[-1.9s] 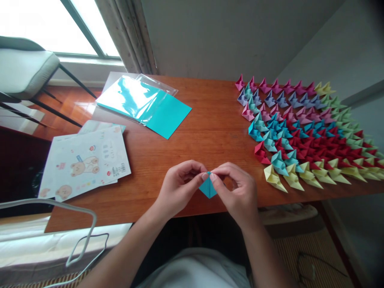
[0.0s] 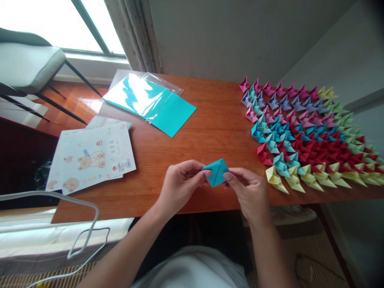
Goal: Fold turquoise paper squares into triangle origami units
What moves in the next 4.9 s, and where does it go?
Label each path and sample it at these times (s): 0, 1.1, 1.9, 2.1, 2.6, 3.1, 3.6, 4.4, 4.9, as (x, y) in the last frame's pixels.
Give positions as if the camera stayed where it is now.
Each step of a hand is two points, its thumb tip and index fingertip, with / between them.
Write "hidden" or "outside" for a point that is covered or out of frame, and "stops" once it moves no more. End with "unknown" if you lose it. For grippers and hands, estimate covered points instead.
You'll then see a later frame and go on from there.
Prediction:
folded turquoise origami paper: (216, 173) (216, 178) (213, 166) (210, 170) (210, 172) stops
left hand: (216, 174)/(209, 174) (219, 183)/(216, 190) (214, 172)/(214, 176) (201, 165)/(200, 158) (207, 177)/(211, 176) (204, 174)/(210, 170) (198, 175)/(212, 170) (203, 170)/(209, 171) (202, 172)/(204, 171)
right hand: (223, 174)/(221, 172) (216, 166)/(216, 164) (221, 165)/(221, 165) (218, 169)/(217, 169) (218, 172)/(214, 167) (214, 181)/(211, 173) (219, 179)/(211, 175) (214, 172)/(209, 173) (211, 175)/(204, 174)

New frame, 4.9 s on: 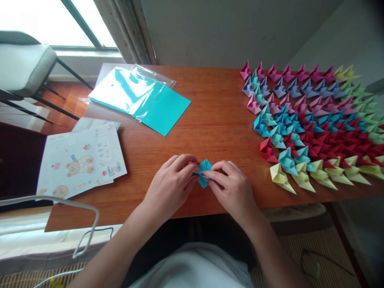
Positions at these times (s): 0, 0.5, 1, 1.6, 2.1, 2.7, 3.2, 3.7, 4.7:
left hand: (197, 174)/(200, 172) (194, 173)/(194, 174) (199, 173)/(201, 175) (201, 168)/(201, 169) (200, 168)/(201, 170) (194, 173)/(196, 174) (189, 171)/(191, 175) (200, 170)/(204, 171) (204, 168)/(202, 171)
right hand: (208, 176)/(200, 175) (207, 175)/(201, 174) (215, 176)/(212, 176) (214, 170)/(216, 177) (215, 170)/(214, 173) (207, 170)/(205, 174) (206, 167)/(206, 172) (213, 175)/(206, 170) (216, 169)/(218, 173)

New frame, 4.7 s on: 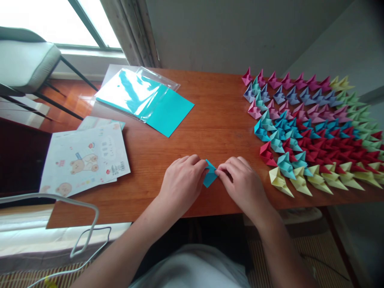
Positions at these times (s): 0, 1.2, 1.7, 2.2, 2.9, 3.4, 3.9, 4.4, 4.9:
folded turquoise origami paper: (209, 174) (207, 172) (207, 172) (209, 172) (204, 168) (204, 167) (204, 168) (207, 170) (206, 171)
left hand: (206, 169)/(204, 173) (203, 166)/(204, 163) (202, 165)/(204, 165) (200, 167)/(204, 166) (227, 197)/(217, 171) (237, 208)/(219, 171) (231, 206)/(217, 171) (198, 187)/(202, 175) (194, 190)/(199, 173)
right hand: (217, 171)/(220, 175) (210, 163)/(212, 168) (209, 161)/(209, 164) (209, 161)/(204, 163) (209, 158)/(206, 161) (214, 158)/(208, 159) (224, 177)/(214, 167) stops

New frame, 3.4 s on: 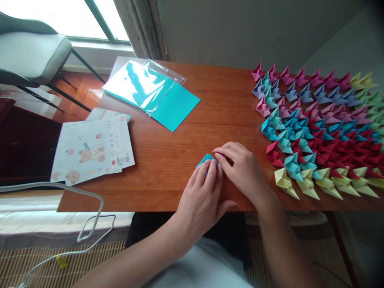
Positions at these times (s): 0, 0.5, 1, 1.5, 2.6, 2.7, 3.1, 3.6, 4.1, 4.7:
folded turquoise origami paper: (207, 163) (207, 164) (210, 166) (209, 167) (211, 165) (212, 165) (211, 166) (212, 166) (210, 167) (212, 171)
left hand: (238, 206)/(222, 167) (233, 204)/(220, 167) (201, 182)/(205, 171) (196, 185)/(201, 168) (220, 197)/(215, 167) (220, 196)/(216, 167) (220, 207)/(213, 167) (220, 212)/(214, 169) (206, 195)/(210, 164) (210, 167)/(209, 165)
right hand: (218, 154)/(212, 155) (227, 174)/(218, 164) (225, 175)/(217, 163) (226, 175)/(218, 164) (226, 174)/(217, 164) (226, 174)/(217, 165) (227, 171)/(216, 164) (225, 170)/(219, 160) (223, 167)/(219, 169) (222, 168)/(223, 158)

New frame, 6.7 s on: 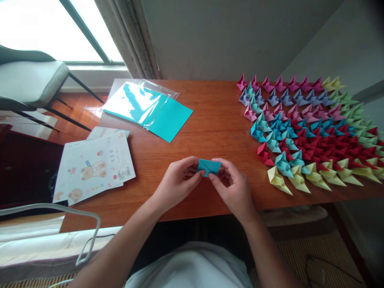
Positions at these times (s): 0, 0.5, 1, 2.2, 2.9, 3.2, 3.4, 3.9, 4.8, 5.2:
left hand: (207, 174)/(205, 174) (206, 174)/(206, 175) (206, 173)/(207, 167) (198, 171)/(208, 170) (206, 175)/(207, 175) (205, 168)/(206, 167) (204, 168)/(206, 167) (203, 176)/(207, 176) (198, 174)/(201, 174) (198, 172)/(198, 173)
right hand: (210, 176)/(211, 163) (210, 175)/(211, 162) (210, 175)/(212, 160) (220, 175)/(210, 172) (220, 176)/(215, 175) (219, 171)/(217, 172) (218, 170)/(216, 171) (218, 174)/(215, 174) (217, 177)/(205, 174) (216, 176)/(206, 173)

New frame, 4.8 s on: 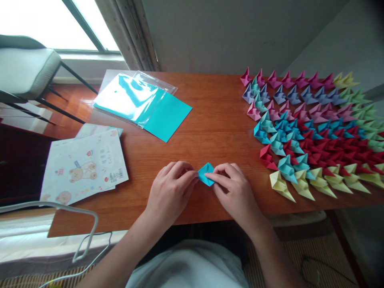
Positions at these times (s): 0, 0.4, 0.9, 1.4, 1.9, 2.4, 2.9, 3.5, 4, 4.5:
left hand: (195, 177)/(198, 178) (195, 175)/(196, 177) (201, 176)/(203, 176) (205, 174)/(204, 177) (202, 171)/(205, 168) (199, 171)/(208, 164) (201, 173)/(207, 168) (205, 176)/(212, 173) (212, 178)/(212, 179) (209, 172)/(205, 168)
right hand: (216, 180)/(204, 177) (215, 179)/(204, 176) (214, 177)/(204, 176) (217, 176)/(213, 174) (216, 173)/(215, 174) (214, 175)/(214, 172) (214, 174)/(212, 171) (217, 176)/(212, 176) (216, 174)/(211, 167) (209, 170)/(209, 172)

